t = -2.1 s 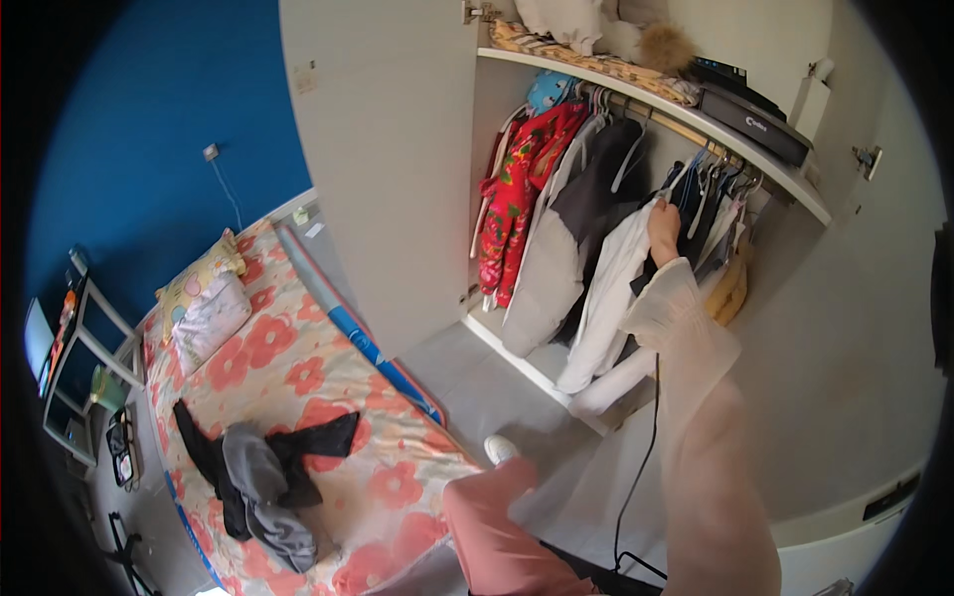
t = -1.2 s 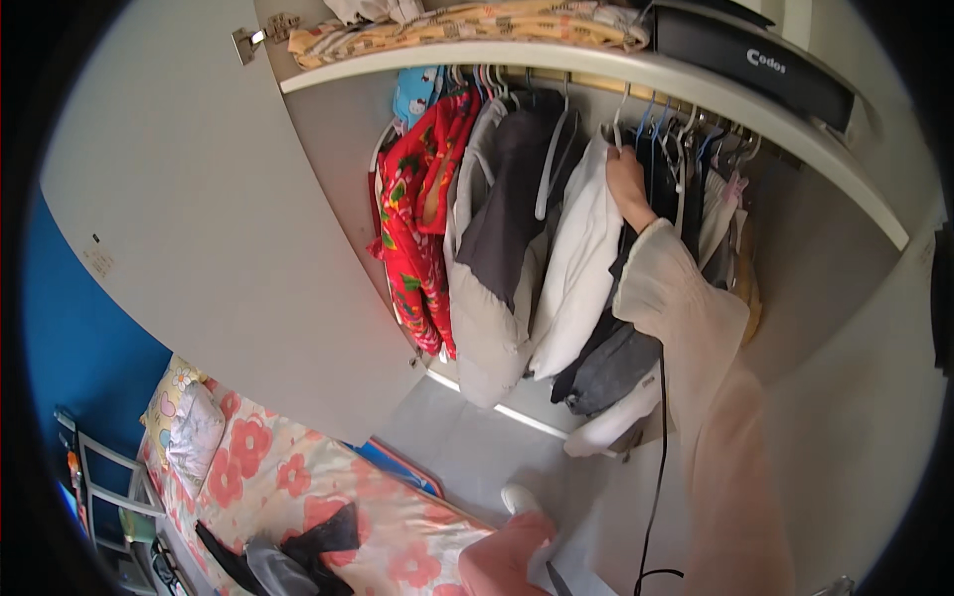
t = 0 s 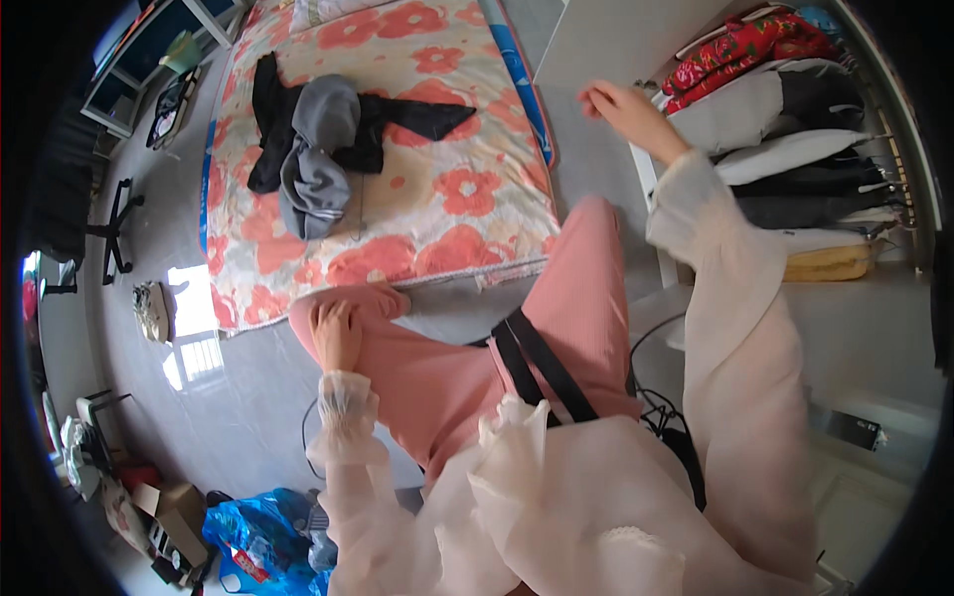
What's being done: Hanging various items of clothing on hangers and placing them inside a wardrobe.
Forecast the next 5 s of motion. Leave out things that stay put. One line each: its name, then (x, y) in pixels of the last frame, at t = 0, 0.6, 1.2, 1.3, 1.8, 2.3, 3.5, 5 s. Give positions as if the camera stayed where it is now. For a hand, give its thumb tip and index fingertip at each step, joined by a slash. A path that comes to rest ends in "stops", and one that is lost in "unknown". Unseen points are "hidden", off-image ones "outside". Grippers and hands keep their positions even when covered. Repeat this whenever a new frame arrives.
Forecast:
gray jacket with striped trim: (317, 156) (317, 156) (317, 156) (317, 156) (314, 164) (325, 154) (408, 217) (410, 177)
left hand: (353, 315)/(355, 308) (334, 274)/(343, 265) (335, 214)/(333, 215) (356, 223)/(355, 225) (323, 212)/(305, 231) (346, 213)/(346, 214) (505, 267)/(504, 264) (416, 218)/(420, 201)
right hand: (594, 96)/(586, 100) (591, 144)/(589, 145) (602, 195)/(603, 195) (612, 196)/(614, 200) (617, 188)/(615, 194) (602, 190)/(605, 195) (496, 208)/(497, 213) (496, 225)/(478, 230)

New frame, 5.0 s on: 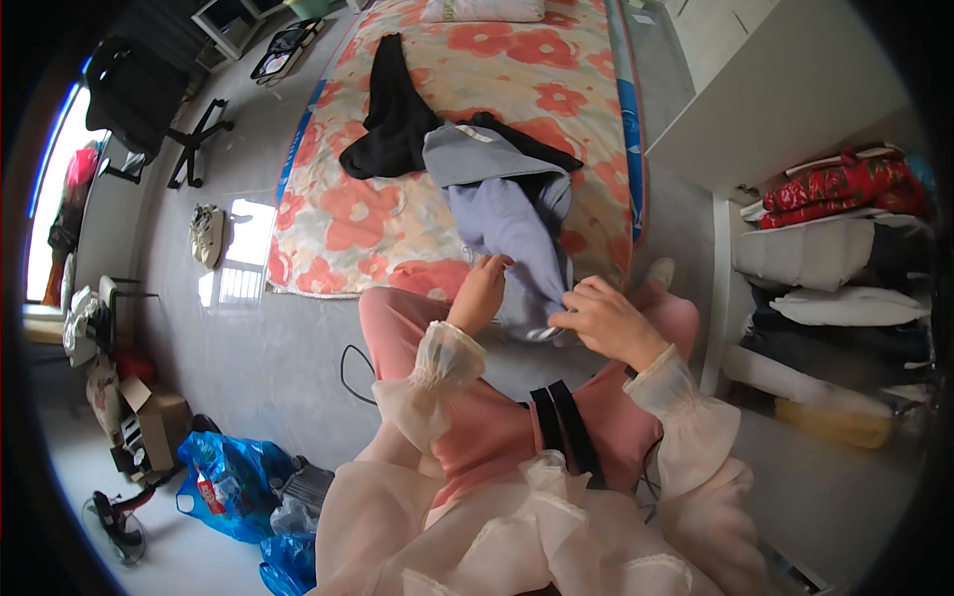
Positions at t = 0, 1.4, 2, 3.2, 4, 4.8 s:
gray jacket with striped trim: (507, 231) (535, 192) (541, 298) (528, 240) (547, 274) (508, 246)
left hand: (501, 276)/(510, 261) (417, 42)/(466, 29) (476, 268)/(477, 253) (388, 158)/(392, 160) (463, 277)/(471, 271) (455, 198)/(456, 190)
right hand: (576, 323)/(558, 322) (706, 240)/(700, 224) (622, 316)/(627, 299) (674, 248)/(672, 234) (612, 317)/(607, 305) (556, 339)/(559, 338)

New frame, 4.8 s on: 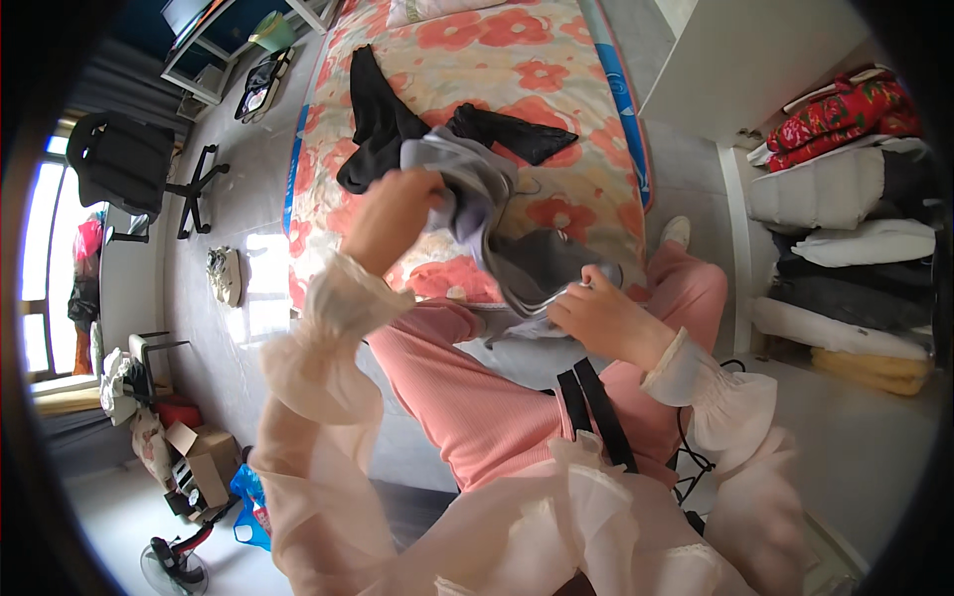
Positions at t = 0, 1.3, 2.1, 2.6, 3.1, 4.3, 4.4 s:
gray jacket with striped trim: (499, 238) (531, 271) (535, 269) (535, 268) (534, 273) (577, 236) (561, 242)
left hand: (434, 202)/(434, 194) (540, 306)/(541, 298) (552, 336)/(551, 310) (550, 329)/(555, 308) (539, 340)/(542, 322) (542, 277)/(567, 217) (546, 286)/(557, 250)
right hand: (564, 324)/(567, 323) (557, 316)/(569, 304) (567, 320)/(563, 306) (558, 322)/(564, 311) (597, 329)/(599, 307) (606, 272)/(614, 264) (597, 289)/(604, 281)

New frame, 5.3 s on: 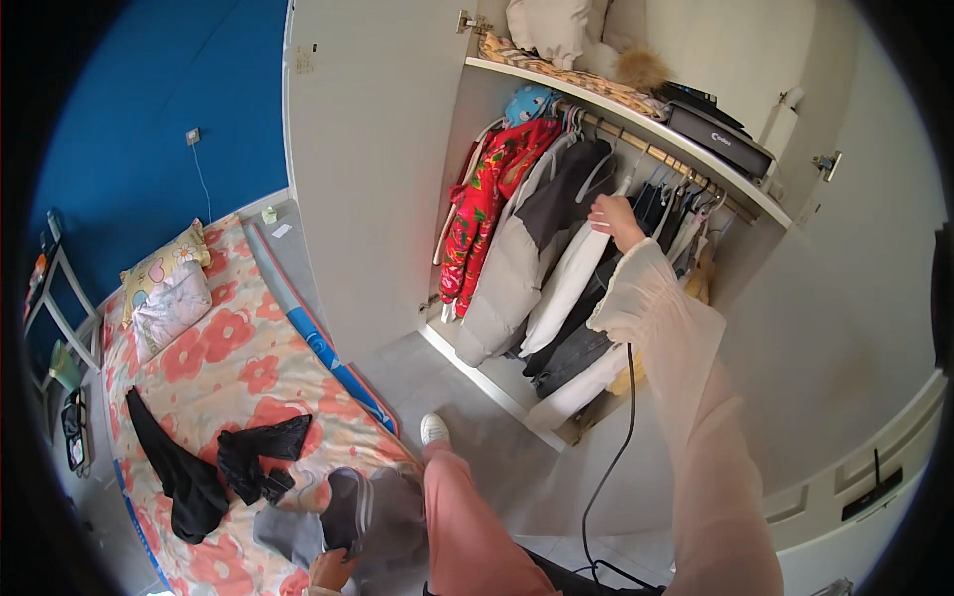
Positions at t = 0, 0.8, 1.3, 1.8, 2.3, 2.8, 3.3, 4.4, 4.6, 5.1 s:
gray jacket with striped trim: (355, 529) (349, 500) (357, 495) (370, 485) (353, 532) (334, 548) (337, 562) (349, 554) (337, 561) (336, 572)
gray plastic hanger: (595, 171) (595, 171) (593, 167) (615, 150) (533, 227) (294, 516) (326, 574) (371, 559) (353, 565) (300, 562)
left hand: (357, 563)/(343, 559) (357, 542)/(347, 527) (362, 528)/(352, 516) (370, 523)/(359, 514) (375, 555)/(362, 549) (302, 559)/(319, 550) (328, 577)/(314, 560) outside outside/(353, 593) (317, 578)/(312, 567)
right hand: (596, 196)/(594, 200) (583, 194)/(596, 204) (592, 172)/(579, 177) (598, 147)/(588, 157) (481, 267)/(469, 282) (344, 571)/(354, 581) (378, 578)/(391, 583) (352, 505)/(360, 501) (350, 503)/(353, 495) (335, 525)/(334, 513)

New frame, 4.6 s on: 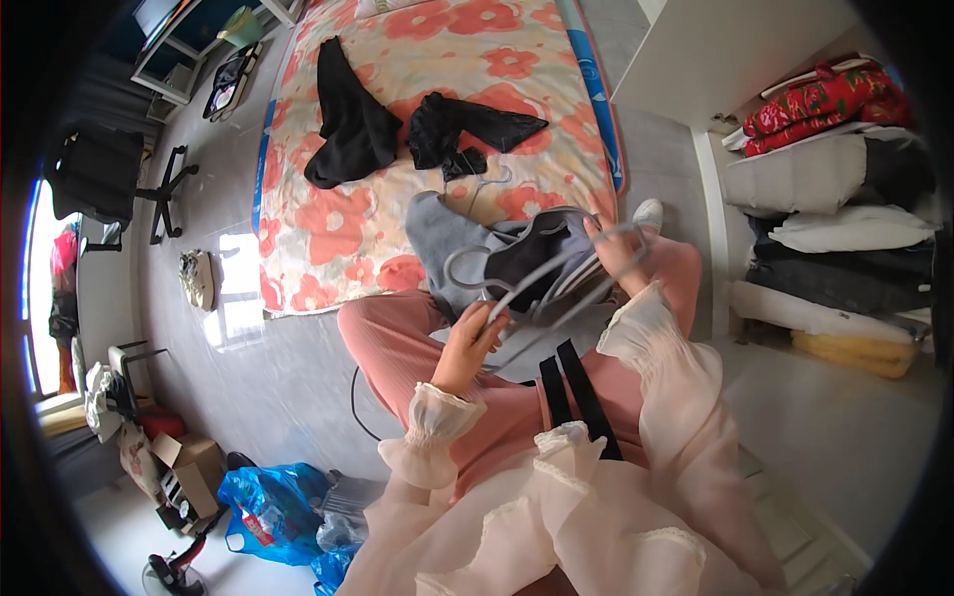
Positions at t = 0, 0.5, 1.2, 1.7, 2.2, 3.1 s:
gray plastic hanger: (544, 286) (499, 245) (415, 183) (527, 241) (517, 236) (514, 209)
left hand: (502, 319)/(507, 315) (503, 277)/(502, 260) (344, 233)/(387, 253) (476, 246)/(480, 279) (476, 245)/(471, 236) (474, 235)/(485, 238)
right hand: (584, 221)/(588, 216) (564, 232)/(567, 218) (566, 232)/(574, 225) (577, 228)/(579, 222) (591, 211)/(585, 204) (588, 203)/(580, 204)

